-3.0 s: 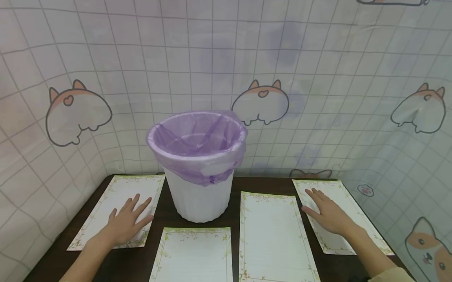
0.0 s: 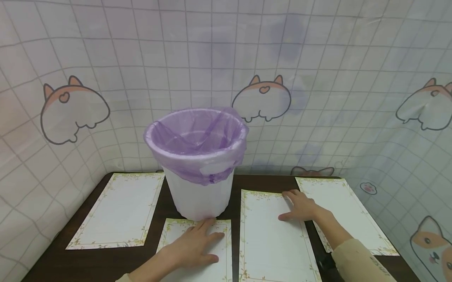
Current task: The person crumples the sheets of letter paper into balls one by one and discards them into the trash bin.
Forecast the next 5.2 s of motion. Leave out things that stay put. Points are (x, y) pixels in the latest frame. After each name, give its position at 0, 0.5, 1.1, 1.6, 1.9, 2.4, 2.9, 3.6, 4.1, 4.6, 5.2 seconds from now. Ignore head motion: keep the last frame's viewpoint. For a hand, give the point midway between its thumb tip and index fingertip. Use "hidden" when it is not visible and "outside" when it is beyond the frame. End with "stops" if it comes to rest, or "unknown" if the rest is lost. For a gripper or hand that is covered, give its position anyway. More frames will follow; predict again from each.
floral-bordered letter paper: (275, 235) (275, 234) (273, 233) (274, 233) (277, 236) (280, 242) (281, 239) (286, 225) (282, 221) (278, 227) (272, 228)
left hand: (221, 242) (219, 238) (239, 256) (240, 258) (241, 256) (241, 256) (241, 254) (242, 225) (244, 224) (241, 223) (232, 223)
right hand: (278, 203) (279, 201) (279, 202) (281, 196) (291, 200) (296, 213) (300, 209) (314, 202) (314, 201) (313, 212) (310, 201)

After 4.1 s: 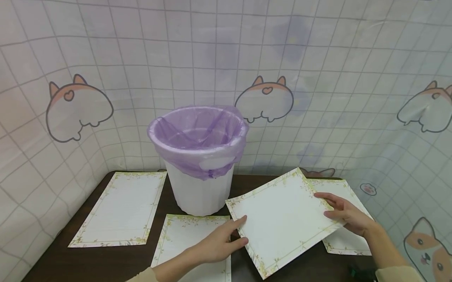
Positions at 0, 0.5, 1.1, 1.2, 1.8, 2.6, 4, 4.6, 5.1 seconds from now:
floral-bordered letter paper: (284, 221) (280, 227) (274, 227) (273, 227) (274, 230) (261, 238) (249, 239) stops
left hand: (247, 223) (243, 222) (234, 222) (233, 222) (228, 223) (229, 227) (221, 219) (227, 222) (230, 218)
right hand: (315, 202) (314, 212) (312, 201) (311, 201) (311, 203) (286, 215) (260, 217) (253, 218) (249, 215)

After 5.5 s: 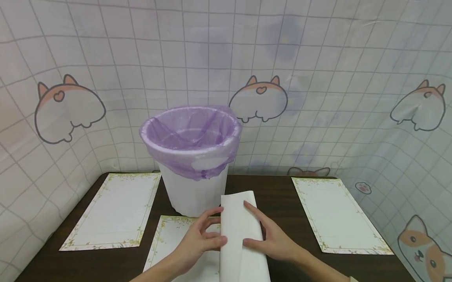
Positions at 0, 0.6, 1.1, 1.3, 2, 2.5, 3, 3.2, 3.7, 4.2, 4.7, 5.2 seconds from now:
floral-bordered letter paper: (242, 237) (239, 236) (235, 235) (235, 238) (233, 237) (233, 234) (236, 232) (234, 231) (235, 221) (235, 218) (233, 217) (229, 214)
right hand: (242, 218) (248, 217) (252, 231) (251, 234) (241, 230) (239, 227) (244, 223) (244, 221) (244, 214) (244, 207) (239, 215) (238, 211)

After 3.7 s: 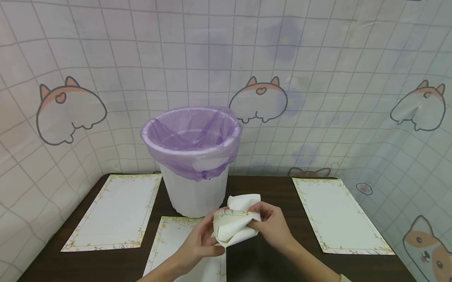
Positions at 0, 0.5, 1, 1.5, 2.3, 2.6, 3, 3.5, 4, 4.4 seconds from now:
floral-bordered letter paper: (236, 221) (236, 218) (233, 218) (230, 214) (226, 212) (226, 215) (227, 212) (227, 212) (227, 220) (225, 234)
left hand: (226, 222) (228, 220) (230, 213) (229, 214) (224, 211) (224, 212) (212, 214) (219, 213) (222, 218) (233, 230)
right hand: (245, 215) (245, 208) (239, 215) (238, 212) (239, 214) (242, 215) (244, 212) (241, 215) (238, 228) (236, 235)

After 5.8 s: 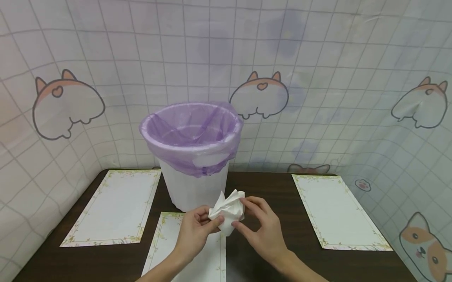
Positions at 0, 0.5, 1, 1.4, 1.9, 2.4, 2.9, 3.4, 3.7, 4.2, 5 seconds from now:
floral-bordered letter paper: (227, 210) (229, 217) (231, 214) (232, 213) (232, 212) (230, 207) (232, 205) (231, 206) (235, 211) (236, 207) (238, 203)
left hand: (223, 214) (230, 222) (230, 215) (232, 205) (231, 206) (226, 200) (228, 202) (225, 201) (229, 206) (233, 202) (234, 201)
right hand: (235, 209) (228, 215) (229, 212) (232, 212) (231, 210) (233, 203) (236, 203) (237, 202) (244, 204) (242, 207) (240, 204)

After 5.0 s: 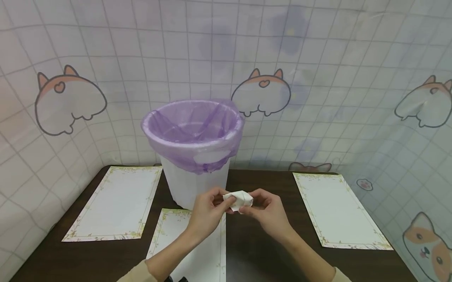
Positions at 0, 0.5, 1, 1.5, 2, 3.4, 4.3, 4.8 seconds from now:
floral-bordered letter paper: (239, 201) (240, 203) (236, 205) (236, 205) (244, 202) (250, 176) (241, 116) (222, 108)
left hand: (235, 198) (234, 195) (229, 197) (223, 193) (166, 154) (157, 129) stops
right hand: (241, 201) (242, 202) (238, 199) (238, 200) (247, 200) (254, 177) (245, 121) (225, 110)

